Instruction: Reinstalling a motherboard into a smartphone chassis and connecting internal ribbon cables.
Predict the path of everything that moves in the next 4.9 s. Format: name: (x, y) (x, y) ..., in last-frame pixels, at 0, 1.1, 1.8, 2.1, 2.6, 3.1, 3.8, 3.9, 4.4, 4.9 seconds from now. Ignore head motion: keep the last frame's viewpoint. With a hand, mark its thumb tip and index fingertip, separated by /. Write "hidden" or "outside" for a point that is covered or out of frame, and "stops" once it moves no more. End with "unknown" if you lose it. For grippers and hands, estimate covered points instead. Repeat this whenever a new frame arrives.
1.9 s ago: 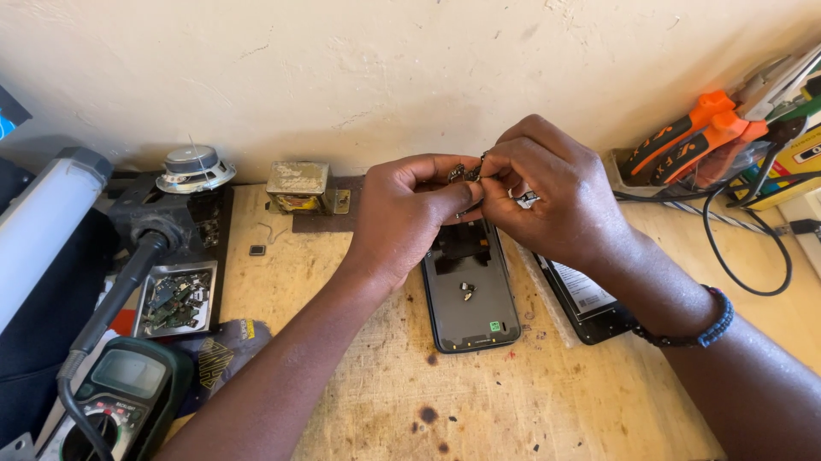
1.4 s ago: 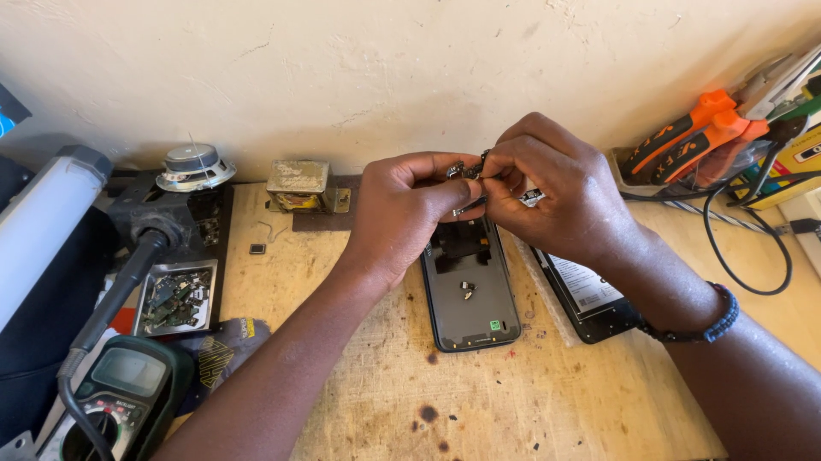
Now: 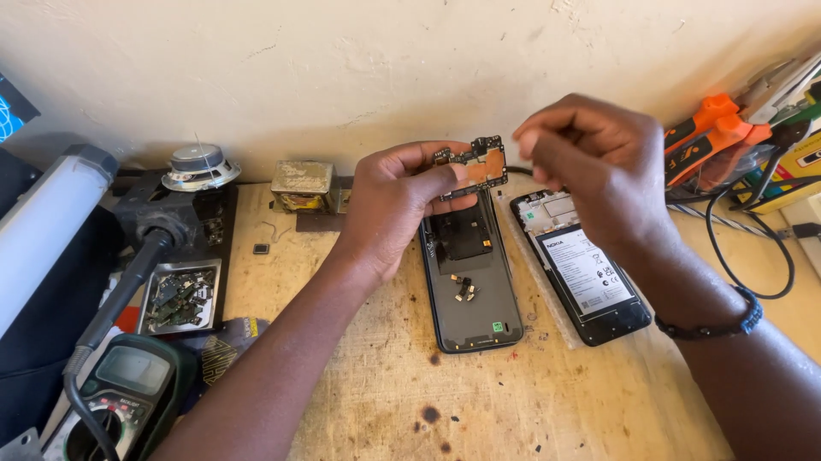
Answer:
small motherboard with copper shielding: (472, 168) (472, 176) (490, 155) (483, 157) (470, 163) (474, 166) stops
left hand: (461, 171)/(472, 150) (430, 129)/(474, 155) (470, 160)/(453, 118) (474, 161)/(484, 136) (433, 147)/(463, 150) (436, 149)/(463, 155) (440, 150)/(467, 158) stops
right hand: (523, 142)/(516, 151) (496, 160)/(492, 148) (513, 146)/(513, 135) (498, 170)/(490, 141) (524, 133)/(522, 124) (520, 137)/(518, 128) (510, 147)/(506, 138) (510, 146)/(507, 137) (517, 147)/(507, 138) (520, 146)/(511, 138)

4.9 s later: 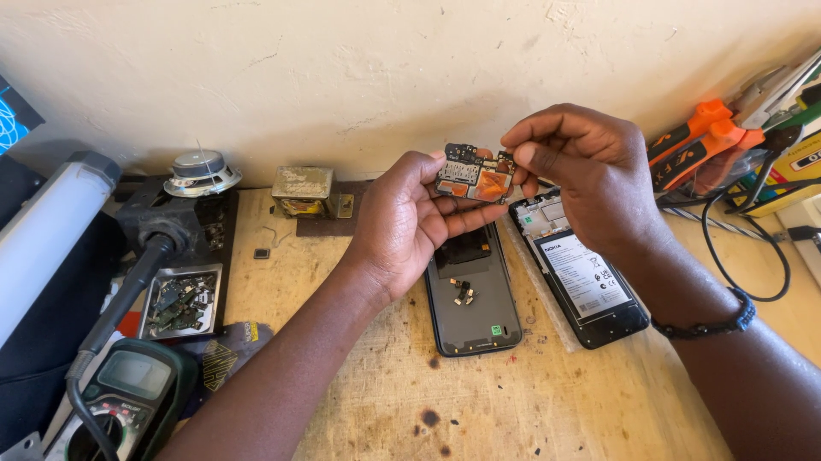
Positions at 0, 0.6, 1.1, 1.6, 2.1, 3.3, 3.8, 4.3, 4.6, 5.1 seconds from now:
small motherboard with copper shielding: (476, 173) (476, 173) (476, 173) (467, 164) (443, 187) (383, 298) stops
left hand: (438, 157)/(467, 164) (439, 156)/(475, 160) (439, 155)/(464, 164) (439, 138)/(465, 155) (451, 142)/(448, 159) (430, 260)/(411, 272) (418, 281)/(409, 276) (423, 227)/(424, 226) (431, 201)/(428, 200) (438, 204)/(435, 205)
right hand: (516, 151)/(507, 144) (515, 152)/(507, 143) (516, 152)/(506, 144) (512, 155)/(505, 147) (518, 153)/(509, 146) (545, 171)/(538, 172) (539, 174)/(535, 175) (548, 171)/(541, 175) (552, 176)/(547, 178) (522, 217)/(557, 186)

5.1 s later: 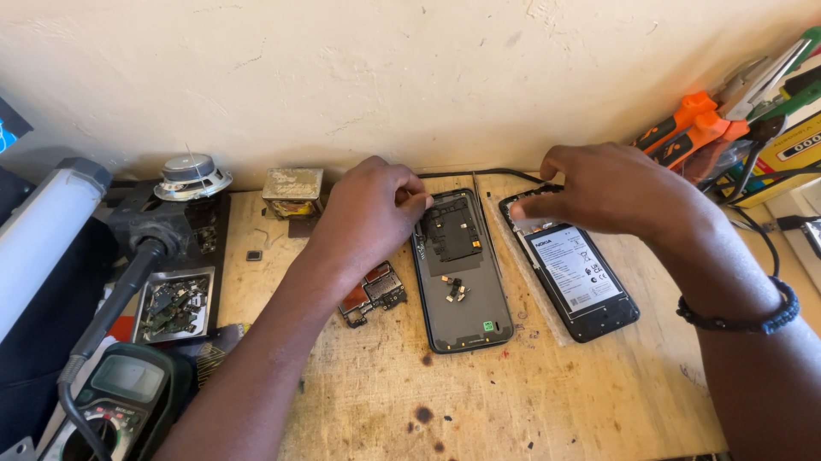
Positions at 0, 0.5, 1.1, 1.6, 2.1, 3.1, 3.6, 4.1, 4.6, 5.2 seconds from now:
left hand: (429, 200)/(426, 202) (424, 192)/(424, 197) (417, 185)/(421, 180) (411, 179)/(416, 178) (428, 177)/(427, 181) (432, 173)/(422, 183) (432, 174)/(422, 187) (432, 173)/(423, 185) (429, 169)/(423, 175) (433, 175)/(426, 181)
right hand: (512, 211)/(548, 180) (505, 221)/(543, 183) (499, 200)/(549, 188) (500, 162)/(513, 176) (524, 167)/(550, 187) (506, 236)/(546, 181) (499, 234)/(542, 195) (495, 229)/(543, 192) (497, 224)/(535, 187) (497, 225)/(535, 189)

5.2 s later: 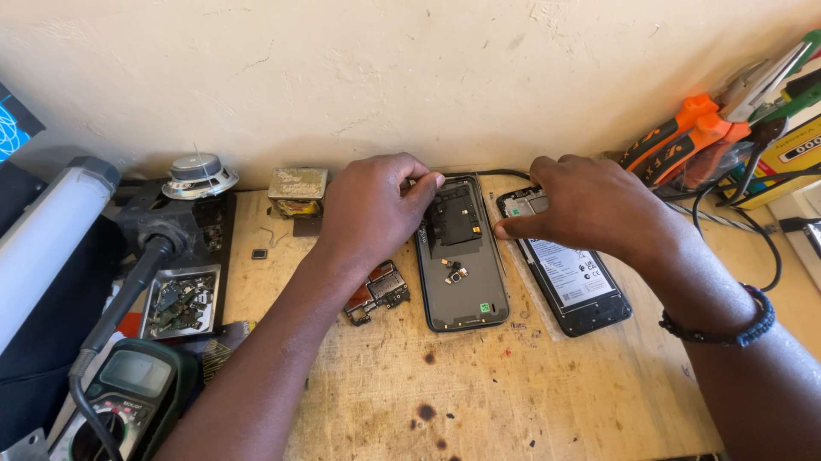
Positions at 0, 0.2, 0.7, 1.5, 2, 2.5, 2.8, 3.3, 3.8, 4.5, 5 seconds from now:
small motherboard with copper shielding: (377, 292) (377, 292) (377, 292) (367, 301) (532, 183) (537, 196) (533, 202) (533, 202) (536, 177) (502, 168) (503, 166)
phone chassis with Nokia battery: (563, 259) (563, 259) (565, 261) (565, 261) (565, 261) (565, 261) (565, 261) (565, 264) (561, 245) (514, 235) (503, 235)
left hand: (436, 175)/(429, 180) (434, 171)/(430, 179) (435, 144)/(414, 185) (423, 136)/(389, 182) (442, 148)/(439, 178) (455, 162)/(450, 189) (455, 161)/(451, 189) (454, 161)/(450, 187) (471, 171)/(466, 181) (503, 207)/(505, 202) (512, 234)/(511, 182)
right hand: (499, 224)/(537, 189) (499, 224)/(538, 190) (465, 197)/(482, 179) (391, 301)/(382, 300) (544, 152)/(530, 156) (549, 165)/(533, 173) (563, 163)/(530, 165) (498, 256)/(544, 169) (510, 226)/(526, 152) (487, 232)/(504, 124) (537, 162)/(535, 140)

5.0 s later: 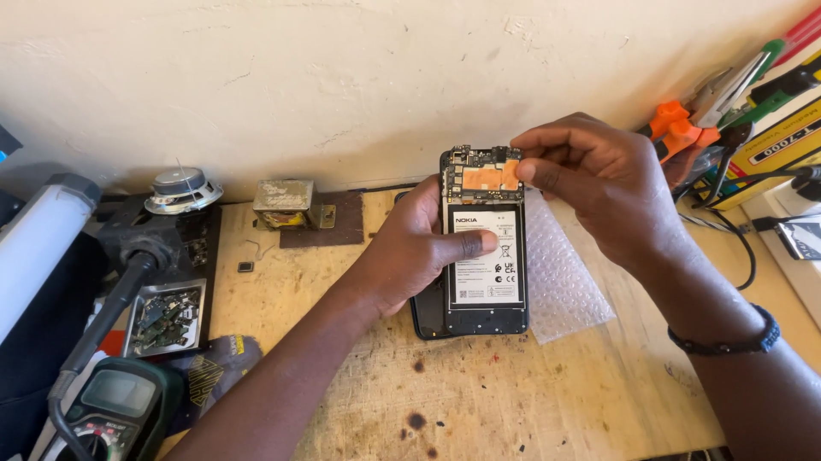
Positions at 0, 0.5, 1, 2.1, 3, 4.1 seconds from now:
small motherboard with copper shielding: (485, 174) (488, 179) (486, 180) (485, 195) (490, 203) (496, 210)
phone chassis with Nokia battery: (485, 243) (484, 246) (482, 246) (472, 258) (476, 263) (479, 267)
left hand: (495, 241)/(493, 189) (496, 240)/(496, 192) (493, 239)/(493, 192) (458, 179)/(447, 223) (466, 196)/(449, 229) (461, 196)/(477, 225)
right hand: (517, 170)/(515, 149) (522, 164)/(525, 152) (510, 175)/(515, 154) (516, 175)/(510, 174) (506, 188)/(507, 172) (510, 191)/(510, 175)

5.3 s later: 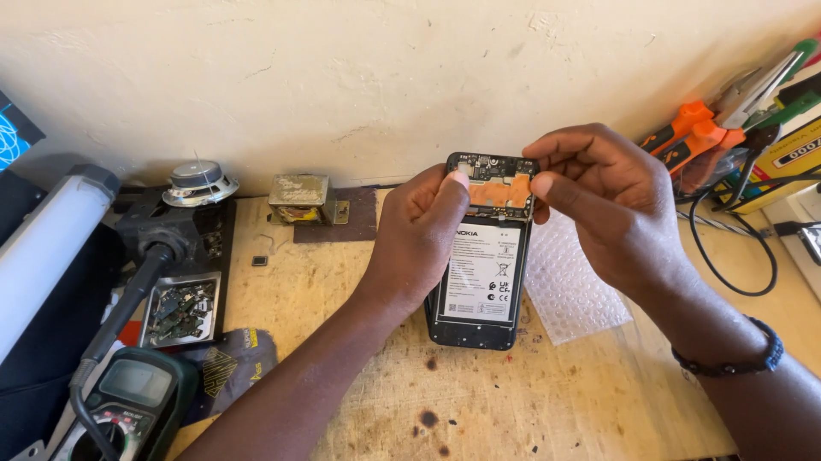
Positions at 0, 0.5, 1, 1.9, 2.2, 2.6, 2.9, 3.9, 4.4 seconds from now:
small motherboard with copper shielding: (494, 187) (483, 175) (466, 154) (473, 155) (474, 156) (470, 150) stops
phone chassis with Nokia battery: (484, 254) (487, 243) (484, 213) (492, 216) (492, 218) (491, 211) stops
left hand: (464, 175)/(442, 220) (454, 174)/(443, 219) (437, 171)/(470, 184) (453, 166)/(486, 171) (455, 168)/(484, 184) (450, 165)/(485, 160) (451, 167)/(487, 167) (453, 168)/(485, 177) (447, 165)/(480, 174)
right hand: (534, 181)/(528, 157) (522, 184)/(523, 142) (503, 196)/(497, 191) (515, 197)/(482, 176) (513, 198)/(478, 178) (515, 189)/(493, 181) (508, 194)/(491, 172) (517, 193)/(491, 174) (526, 184)/(506, 183)

